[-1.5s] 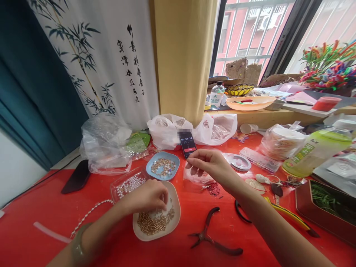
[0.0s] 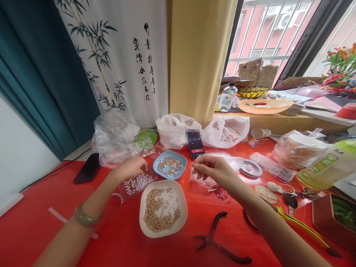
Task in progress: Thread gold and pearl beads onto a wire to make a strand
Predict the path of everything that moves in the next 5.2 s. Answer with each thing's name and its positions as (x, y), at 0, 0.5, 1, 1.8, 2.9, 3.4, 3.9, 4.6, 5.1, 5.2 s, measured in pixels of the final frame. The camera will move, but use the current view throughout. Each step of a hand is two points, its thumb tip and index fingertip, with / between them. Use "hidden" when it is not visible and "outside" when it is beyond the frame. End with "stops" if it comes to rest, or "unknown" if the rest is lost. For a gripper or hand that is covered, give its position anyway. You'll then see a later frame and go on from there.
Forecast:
right hand: (193, 164)/(194, 170) (195, 164)/(196, 170) (188, 169)/(189, 177) (188, 181)/(188, 186) (188, 182)/(188, 188) (184, 182)/(184, 188) (181, 179)/(181, 186) (184, 184)/(182, 189) (197, 162)/(198, 167) (200, 157)/(200, 163)

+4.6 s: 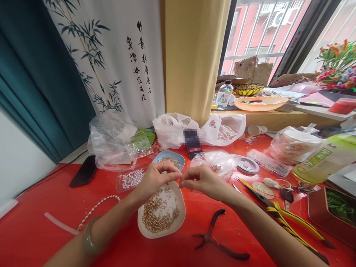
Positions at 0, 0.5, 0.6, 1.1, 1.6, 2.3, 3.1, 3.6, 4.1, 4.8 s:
wire with a short run of pearl and gold beads: hidden (212, 188) (211, 189) hidden hidden (187, 196) (181, 195) hidden hidden hidden
left hand: (181, 174)/(180, 178) (173, 218)/(177, 216) (173, 218)/(177, 218) (192, 187)/(196, 174) (192, 185)/(196, 190) (189, 182)/(196, 191) (189, 184)/(195, 188) (167, 186)/(171, 190) (167, 188)/(169, 192) (179, 175)/(177, 173)
right hand: (182, 184)/(180, 188) (193, 161)/(195, 166) (196, 156)/(197, 161) (201, 156)/(200, 161) (230, 138)/(227, 142) (205, 152)/(199, 143) (219, 145)/(214, 148) (217, 143)/(215, 128) (215, 143)/(216, 145) (238, 131)/(237, 131)

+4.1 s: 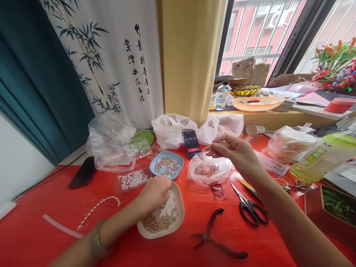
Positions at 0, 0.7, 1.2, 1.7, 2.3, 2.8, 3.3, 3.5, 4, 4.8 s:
wire with a short run of pearl and gold beads: hidden hidden (213, 207) (211, 204) (210, 204) (209, 203) (215, 202) (214, 199) (211, 198) (220, 200)
left hand: (165, 188)/(167, 192) (177, 175)/(176, 173) (173, 166)/(171, 164) (174, 169)/(172, 166) (175, 171)/(173, 166) (176, 171)/(174, 163) (159, 163)/(161, 161) (142, 167)/(144, 169) (143, 171)/(146, 172) unknown
right hand: (212, 143)/(213, 145) (234, 131)/(233, 130) (188, 168)/(189, 173) (182, 177)/(184, 183) (181, 177)/(181, 182) (178, 176)/(179, 182) (184, 167)/(186, 165) (190, 161)/(187, 156) (197, 155)/(195, 157) (202, 152)/(200, 155)

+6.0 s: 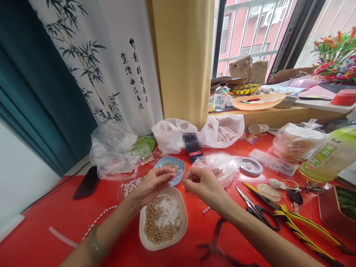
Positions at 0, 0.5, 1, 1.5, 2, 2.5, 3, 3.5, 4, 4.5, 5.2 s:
wire with a short run of pearl and gold beads: (206, 210) (206, 210) (205, 210) (205, 211) (207, 206) (209, 205) (208, 204) (208, 204) (208, 200) (204, 205) (204, 208)
left hand: (173, 174)/(173, 172) (174, 177)/(174, 173) (175, 178)/(174, 174) (176, 179)/(176, 176) (169, 184)/(171, 184) (171, 195)/(175, 197) (167, 197)/(172, 201) (170, 196)/(172, 201) (175, 183)/(175, 181) (177, 176)/(176, 177) (177, 175)/(177, 175)
right hand: (186, 183)/(184, 187) (187, 185)/(183, 189) (186, 186)/(185, 190) (185, 186)/(183, 190) (181, 176)/(178, 175) (188, 171)/(187, 176) (188, 168)/(185, 173) (188, 165)/(187, 170) (189, 166)/(185, 163) (182, 181)/(182, 186) (184, 185)/(182, 190)

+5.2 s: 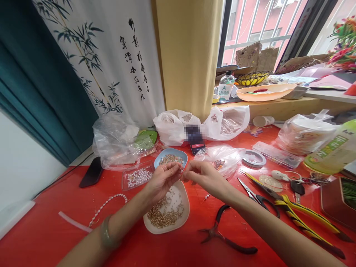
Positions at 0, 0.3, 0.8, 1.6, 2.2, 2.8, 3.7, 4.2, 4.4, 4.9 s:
wire with a short run of pearl and gold beads: (207, 197) (208, 197) (208, 197) (208, 186) hidden hidden hidden hidden hidden hidden
long pearl and gold bead strand: (107, 201) (107, 201) (107, 201) (107, 201) (107, 201) (108, 198) (170, 143) (188, 137) (186, 156) (185, 173)
left hand: (180, 165)/(181, 166) (181, 168)/(180, 166) (181, 168)/(180, 166) (131, 170)/(135, 168) (87, 213)/(92, 215) (99, 201)/(100, 207) (166, 144)/(165, 144) (178, 142)/(179, 136) (183, 152)/(180, 149) (184, 173)/(173, 174)
right hand: (187, 175)/(186, 180) (188, 174)/(186, 179) (188, 175)/(186, 180) (181, 147)/(182, 153) (174, 143)/(176, 147) (186, 159)/(177, 157) (179, 158)/(172, 161) (198, 155)/(199, 161) (186, 168)/(186, 174) (184, 183)/(188, 193)

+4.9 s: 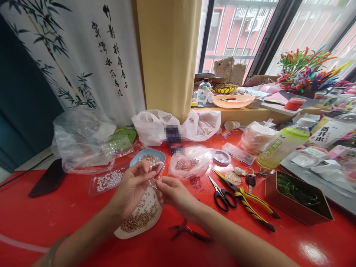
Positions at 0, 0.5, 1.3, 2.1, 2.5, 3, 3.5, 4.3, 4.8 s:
long pearl and gold bead strand: (159, 172) (160, 243) (146, 205) (151, 202) (149, 200) (149, 202) (146, 196) stops
small clear plastic bag of metal findings: (190, 162) (190, 162) (192, 162) (205, 150) stops
left hand: (156, 172)/(144, 174) (169, 203)/(173, 187) (160, 178)/(162, 190) (157, 176)/(161, 187) (155, 174)/(160, 185) (160, 173)/(165, 175) (158, 173)/(162, 170) (158, 172)/(163, 174) (155, 170)/(162, 174)
right hand: (156, 182)/(160, 191) (163, 201)/(155, 212) (196, 170)/(192, 168) (195, 182)/(197, 186) (198, 182)/(197, 190) (174, 168)/(172, 172) (161, 178)/(161, 183) (170, 178)/(167, 182) (163, 177)/(162, 176)

